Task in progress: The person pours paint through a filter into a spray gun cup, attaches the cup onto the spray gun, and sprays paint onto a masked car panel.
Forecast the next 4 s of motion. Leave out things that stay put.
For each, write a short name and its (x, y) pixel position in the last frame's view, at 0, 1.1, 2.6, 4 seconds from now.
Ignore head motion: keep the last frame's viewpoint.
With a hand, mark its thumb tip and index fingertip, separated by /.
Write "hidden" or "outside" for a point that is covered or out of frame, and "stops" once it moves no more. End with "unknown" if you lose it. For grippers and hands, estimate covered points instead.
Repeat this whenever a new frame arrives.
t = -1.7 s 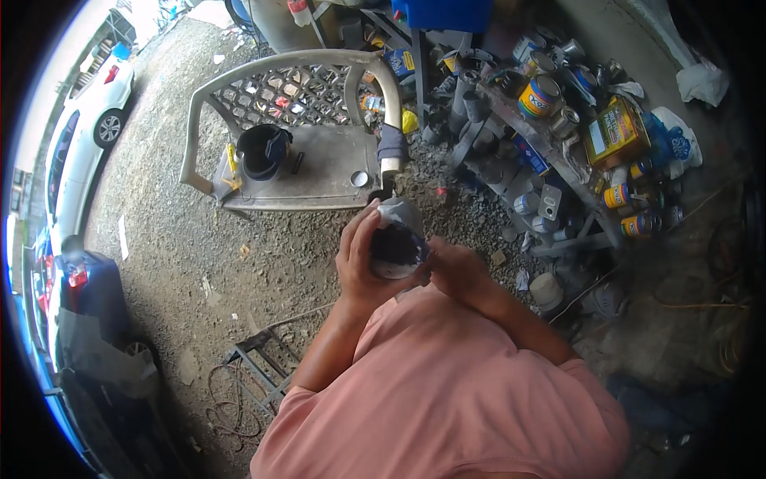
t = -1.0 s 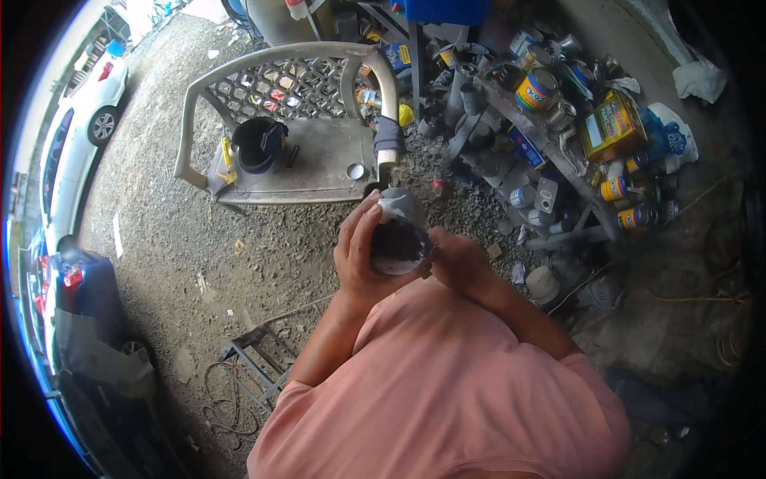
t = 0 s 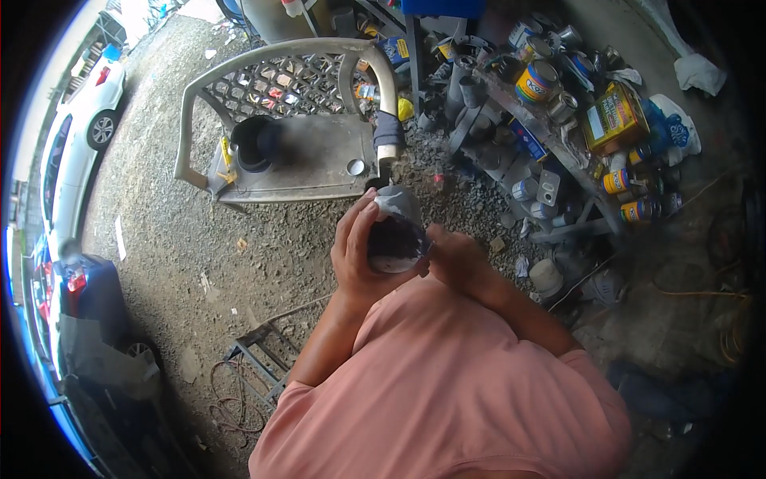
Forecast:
spray gun with gray cup: (399, 202) (394, 231) (398, 229) (408, 229)
paint-stained white filter: (395, 238) (389, 213) (394, 206) (405, 203)
left hand: (423, 254)/(373, 202) (410, 225)/(369, 182) (414, 220)/(373, 174) (424, 218)/(384, 168)
right hand: (430, 256)/(407, 227) (426, 270)/(404, 247) (425, 264)/(403, 244) (428, 258)/(410, 238)

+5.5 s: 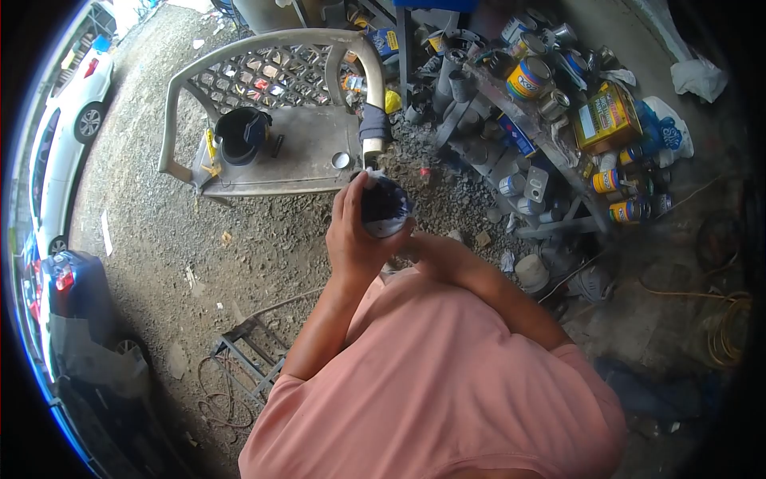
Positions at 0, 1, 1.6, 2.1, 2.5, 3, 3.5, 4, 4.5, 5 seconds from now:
spray gun with gray cup: (390, 225) (392, 227) (394, 227) (394, 229) (394, 233) (393, 233) (393, 232) (393, 232) (399, 203) (401, 204)
paint-stained white filter: (385, 206) (388, 208) (390, 208) (389, 210) (389, 215) (389, 214) (388, 213) (389, 212) (397, 232) (400, 245)
right hand: (414, 262)/(393, 243) (413, 263)/(392, 243) (416, 263)/(393, 242) (415, 265)/(395, 245) (417, 266)/(396, 247) (416, 265)/(395, 246) (414, 266)/(394, 246) (417, 266)/(396, 244) (426, 255)/(410, 241) (426, 251)/(405, 231)

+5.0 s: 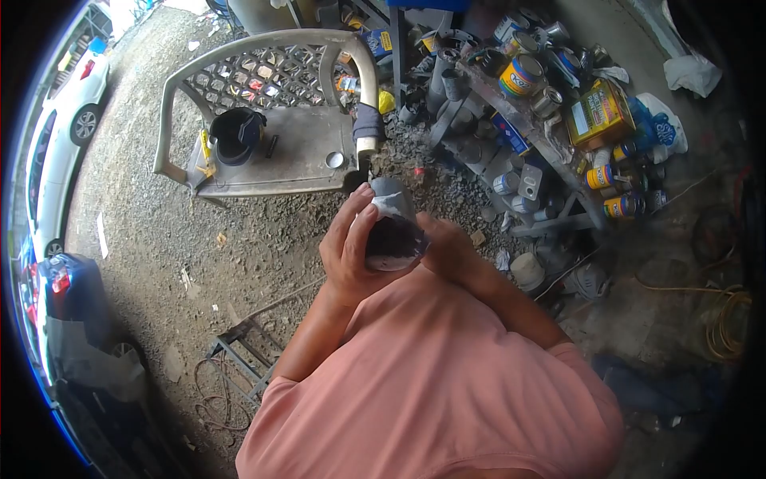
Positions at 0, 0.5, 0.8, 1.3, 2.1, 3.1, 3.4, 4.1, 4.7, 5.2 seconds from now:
spray gun with gray cup: (394, 199) (384, 226) (386, 223) (389, 222) (390, 207) (486, 227) (513, 236) (463, 208) (288, 242) (245, 247)
paint-stained white filter: (393, 238) (382, 201) (387, 198) (390, 194) (384, 177) (511, 180) (533, 182) hidden hidden hidden
left hand: (419, 245)/(371, 198) (405, 227)/(364, 167) (413, 236)/(368, 165) (412, 232)/(372, 163) (372, 176)/(377, 154) (543, 146)/(543, 147) (499, 153)/(484, 135) (387, 282)/(408, 283) (302, 260)/(310, 246) (254, 254)/(260, 246)
right hand: (419, 245)/(398, 225) (413, 254)/(389, 231) (417, 252)/(392, 227) (420, 252)/(396, 224) (423, 252)/(402, 223) (495, 270)/(492, 243) (518, 273)/(516, 246) (478, 243)/(467, 220) (335, 261)/(301, 245) (299, 193)/(293, 180)

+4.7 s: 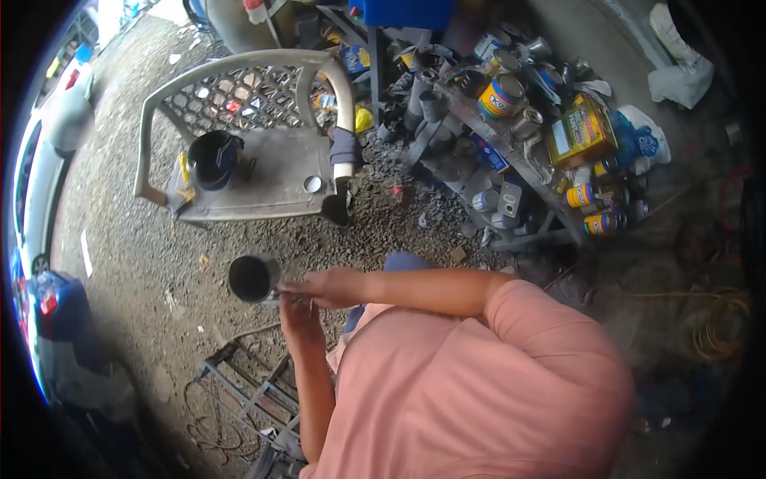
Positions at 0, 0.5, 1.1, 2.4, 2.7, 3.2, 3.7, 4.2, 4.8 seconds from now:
spray gun with gray cup: (268, 284) (227, 284) (222, 269) (134, 347) (116, 355) (90, 329) (85, 378) (102, 429) (128, 426)
round white cup lid: (312, 184) (312, 184) (294, 191) (110, 342) (105, 329) (81, 319) (74, 371) (94, 432) (137, 445)
long reddish air hose: (218, 419) (218, 419) (218, 419) (218, 419) (218, 419) (125, 439) (139, 451) (139, 454) (126, 440)
left hand: (282, 301)/(289, 286) (236, 292)/(241, 283) (226, 264)/(231, 267) (137, 351)/(144, 345) (119, 363)/(125, 359) (98, 354)/(104, 354) (98, 377)/(102, 376) (99, 403)/(100, 401) (111, 386)/(117, 390)
right hand: (315, 300)/(280, 286) (277, 227)/(271, 212) (287, 198)/(281, 185) (116, 357)/(98, 341) (137, 366)/(130, 359) (97, 335)/(99, 333) (89, 377)/(91, 376) (103, 424)/(107, 423) (120, 409)/(122, 406)

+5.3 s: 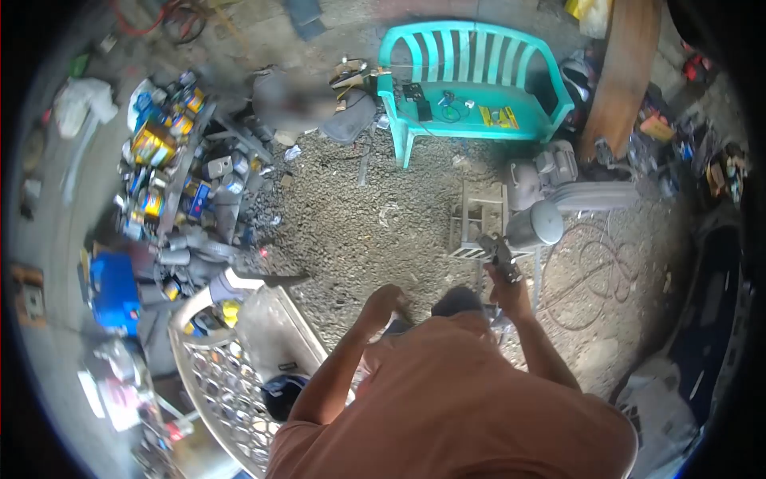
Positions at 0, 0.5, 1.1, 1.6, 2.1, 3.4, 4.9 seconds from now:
spray gun with gray cup: (512, 245) (499, 169) (496, 143) (464, 135) (468, 110) (456, 117) (451, 188)
round white cup lid: (547, 222) (519, 167) (517, 143) (485, 133) (487, 110) (471, 118) (456, 205)
gray power cord with plug: hidden hidden (411, 137) (408, 142) (383, 104) (416, 111) (432, 123)
left hand: (399, 297)/(403, 292) (378, 235)/(376, 247) (411, 110)/(409, 111) (407, 105)/(400, 106) (379, 66)/(380, 73) (391, 65)/(389, 65) (415, 69)/(419, 58)
right hand: (490, 267)/(491, 270) (480, 175)/(486, 173) (477, 141)/(485, 142) (442, 132)/(447, 135) (445, 107)/(454, 110) (436, 112)/(444, 115) (443, 170)/(448, 177)

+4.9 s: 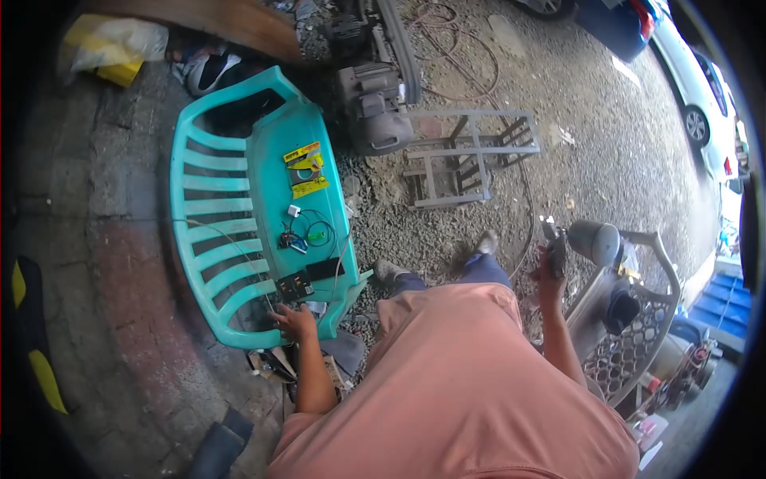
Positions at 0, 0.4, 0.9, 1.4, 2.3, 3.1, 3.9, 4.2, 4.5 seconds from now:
spray gun with gray cup: (571, 247) (622, 251) (663, 225) (660, 106) outside outside outside outside outside
round white cup lid: (607, 244) (640, 255) (674, 226) (666, 103) outside outside outside outside outside
left hand: (304, 307)/(280, 304) (458, 248)/(442, 240) (571, 186)/(555, 189) (624, 86)/(618, 94) outside outside outside outside outside
right hand: (545, 257)/(542, 248) (607, 256)/(608, 249) (655, 225)/(652, 224) (658, 111)/(655, 108) outside outside outside outside outside

